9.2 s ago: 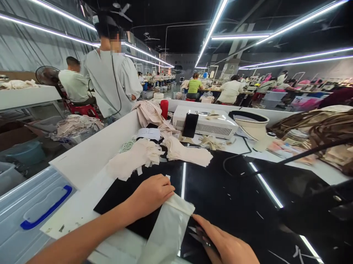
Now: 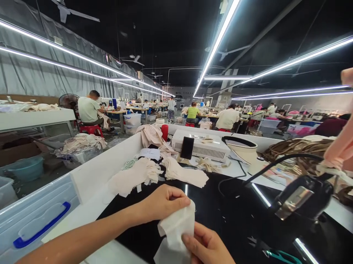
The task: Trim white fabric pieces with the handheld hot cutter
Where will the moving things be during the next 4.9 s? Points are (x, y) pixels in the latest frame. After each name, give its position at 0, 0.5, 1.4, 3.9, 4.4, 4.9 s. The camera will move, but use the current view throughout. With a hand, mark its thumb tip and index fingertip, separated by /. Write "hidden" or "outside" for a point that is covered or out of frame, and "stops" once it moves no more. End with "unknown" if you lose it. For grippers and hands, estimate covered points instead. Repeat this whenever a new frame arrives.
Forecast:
white fabric piece: (178, 233) (172, 200) (185, 173) stops
white fabric piece: hidden hidden hidden (140, 170) (166, 208) (171, 215)
left hand: (192, 202)/(185, 212) (166, 176)/(159, 183) (170, 168)/(173, 169) (146, 158)/(145, 161) (181, 188)/(172, 197) (190, 195)/(180, 200)
right hand: (180, 231)/(173, 236) (184, 201)/(188, 212) (202, 185)/(195, 177) unknown

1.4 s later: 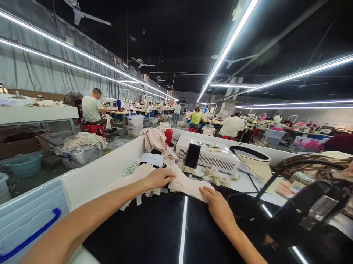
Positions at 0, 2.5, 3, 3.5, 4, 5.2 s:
white fabric piece: hidden (141, 178) (170, 231) (177, 242) (174, 254) (191, 222)
left hand: (173, 178)/(176, 178) (148, 164)/(147, 168) (191, 209)/(177, 217) (202, 220)/(186, 221) (198, 227)/(183, 232) (170, 210)/(173, 215)

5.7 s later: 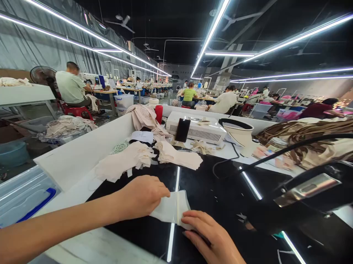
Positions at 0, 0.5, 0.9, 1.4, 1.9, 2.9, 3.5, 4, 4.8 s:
white fabric piece: (172, 208) (181, 227) (186, 232) (172, 223) (166, 216) (163, 216) (176, 236) stops
black handheld hot cutter: (306, 197) (306, 197) (278, 184) (257, 175) (245, 172) (250, 172) (251, 176) (249, 176) (242, 172)
left hand: (157, 196)/(166, 201) (181, 217)/(184, 224) (194, 226)/(191, 227) (196, 230)/(191, 235) (195, 231)/(193, 236) (195, 229)/(193, 232) (194, 222)/(190, 222) (186, 215)/(187, 215) (187, 216)/(188, 210)

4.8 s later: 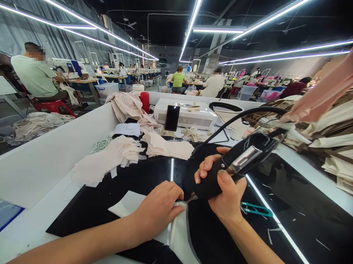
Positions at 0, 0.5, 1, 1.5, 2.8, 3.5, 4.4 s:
white fabric piece: (168, 231) (157, 219) (154, 215) (151, 213) stops
black handheld hot cutter: (236, 163) (237, 165) (237, 166) (239, 166) (241, 166) (241, 168) (231, 168)
left hand: (180, 208)/(180, 203) (184, 222)/(183, 226) (182, 225)/(182, 227) (179, 220)/(185, 223) (178, 221)/(186, 222) (177, 226)/(186, 223) (179, 219)/(185, 223)
right hand: (217, 168)/(219, 151) (217, 170)/(219, 153) (216, 173)/(218, 154) (216, 174)/(218, 155) (218, 172)/(222, 154) (215, 171)/(220, 157) (205, 171)/(211, 157)

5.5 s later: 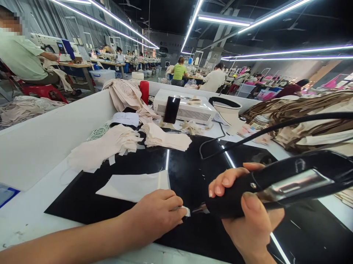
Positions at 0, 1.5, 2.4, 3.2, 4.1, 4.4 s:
black handheld hot cutter: (279, 188) (264, 188) (270, 194) (275, 190) (252, 179) (266, 187)
left hand: (183, 217)/(186, 213) (184, 216)/(182, 213) (176, 221)/(177, 222) (174, 220)/(178, 220) stops
right hand: (244, 189)/(246, 166) (231, 187)/(236, 168) (244, 188)/(253, 171) (231, 187)/(241, 171) (216, 177)/(227, 166) (228, 182)/(236, 169)

